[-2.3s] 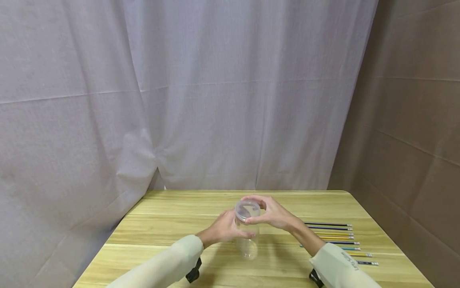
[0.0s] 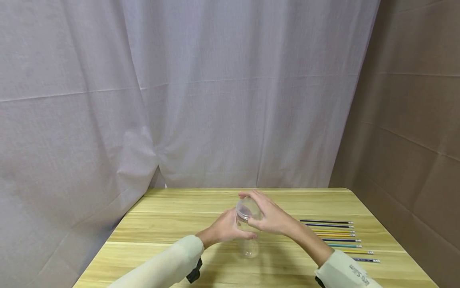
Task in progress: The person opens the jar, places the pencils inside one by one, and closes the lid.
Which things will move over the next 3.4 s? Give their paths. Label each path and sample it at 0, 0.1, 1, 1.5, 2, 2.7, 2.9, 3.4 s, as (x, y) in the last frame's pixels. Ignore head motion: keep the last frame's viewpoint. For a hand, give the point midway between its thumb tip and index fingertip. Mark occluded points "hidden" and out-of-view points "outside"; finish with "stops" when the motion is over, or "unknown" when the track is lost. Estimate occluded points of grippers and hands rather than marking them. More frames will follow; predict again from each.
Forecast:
round translucent jar lid: (248, 208) (248, 208) (249, 208) (249, 207) (248, 207) (249, 208) (248, 207) (255, 200)
right hand: (252, 206) (251, 203) (249, 205) (251, 205) (250, 206) (250, 206) (250, 206) (258, 197)

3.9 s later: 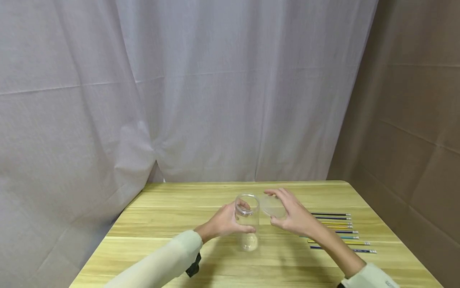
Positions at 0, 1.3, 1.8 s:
round translucent jar lid: (273, 206) (283, 251) (283, 251)
right hand: (275, 204) (287, 243) (321, 241)

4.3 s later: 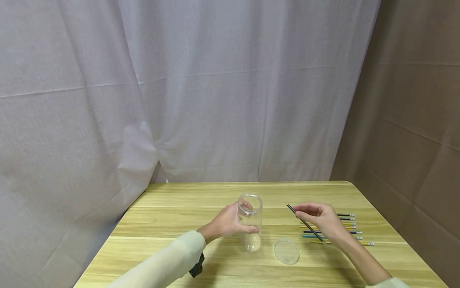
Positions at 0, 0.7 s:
dark blue pencil: (307, 225) (289, 197)
right hand: (301, 210) (290, 181)

